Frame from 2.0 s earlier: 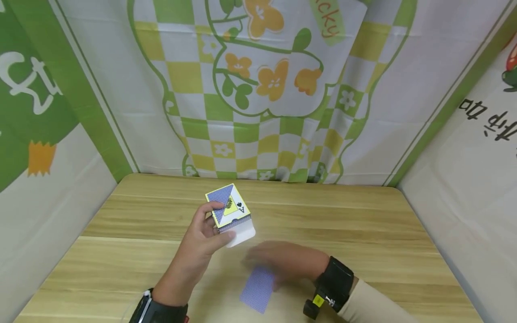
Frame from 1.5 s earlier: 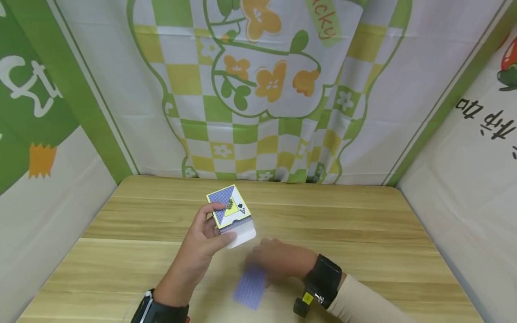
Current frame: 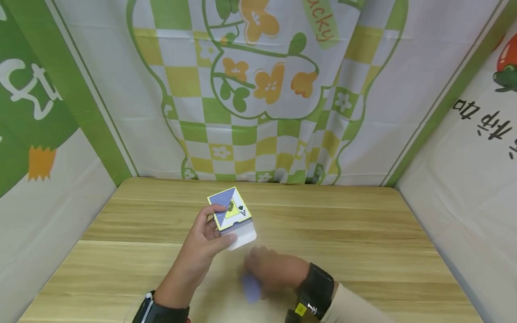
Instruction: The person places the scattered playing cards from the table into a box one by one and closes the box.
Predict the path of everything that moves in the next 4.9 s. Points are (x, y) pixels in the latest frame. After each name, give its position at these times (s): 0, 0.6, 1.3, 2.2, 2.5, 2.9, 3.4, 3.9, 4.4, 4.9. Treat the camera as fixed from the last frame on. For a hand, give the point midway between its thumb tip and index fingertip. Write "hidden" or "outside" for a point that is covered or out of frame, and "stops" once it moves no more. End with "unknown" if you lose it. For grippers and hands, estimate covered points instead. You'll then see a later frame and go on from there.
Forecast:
blue-backed playing card: (252, 286) (249, 289) (249, 288) (248, 312) (252, 319) (255, 281) (254, 244) (251, 250) (251, 257) (253, 246)
right hand: (250, 282) (248, 280) (250, 286) (241, 314) outside (247, 275) (244, 238) (241, 244) (242, 251) (243, 237)

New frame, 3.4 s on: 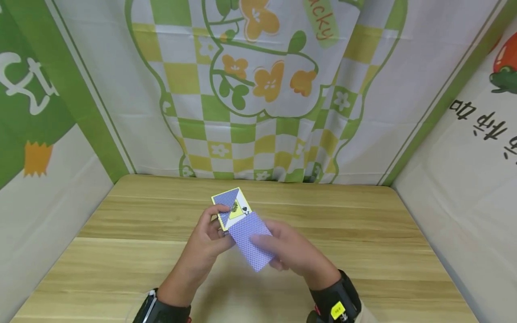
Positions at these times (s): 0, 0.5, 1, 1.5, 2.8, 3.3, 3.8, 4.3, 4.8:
blue and yellow playing card box: (233, 209) (237, 210) (236, 210) (236, 210) (240, 213) (237, 213) (244, 216) (253, 222) (252, 268)
blue-backed playing card: (253, 241) (250, 248) (249, 254) (251, 243) hidden hidden hidden hidden hidden
left hand: (226, 221) (229, 223) (228, 221) (229, 222) (233, 225) (230, 220) (236, 222) (243, 228) (247, 237)
right hand: (243, 235) (240, 242) (241, 249) (242, 235) (256, 217) (250, 221) (252, 214) (260, 213) (249, 238)

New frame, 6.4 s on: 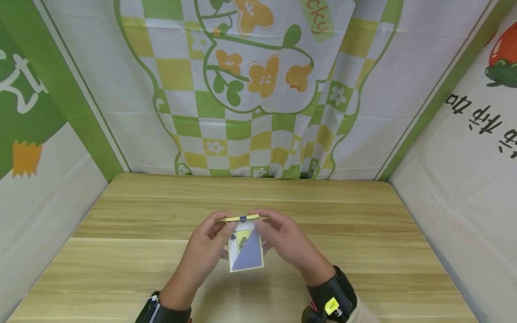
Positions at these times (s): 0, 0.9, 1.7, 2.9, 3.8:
blue and yellow playing card box: (245, 245) (246, 250) (248, 247) (253, 259) (276, 212)
left hand: (229, 219) (231, 221) (235, 222) (244, 269) (267, 219)
right hand: (245, 217) (245, 220) (243, 223) (249, 265) (274, 216)

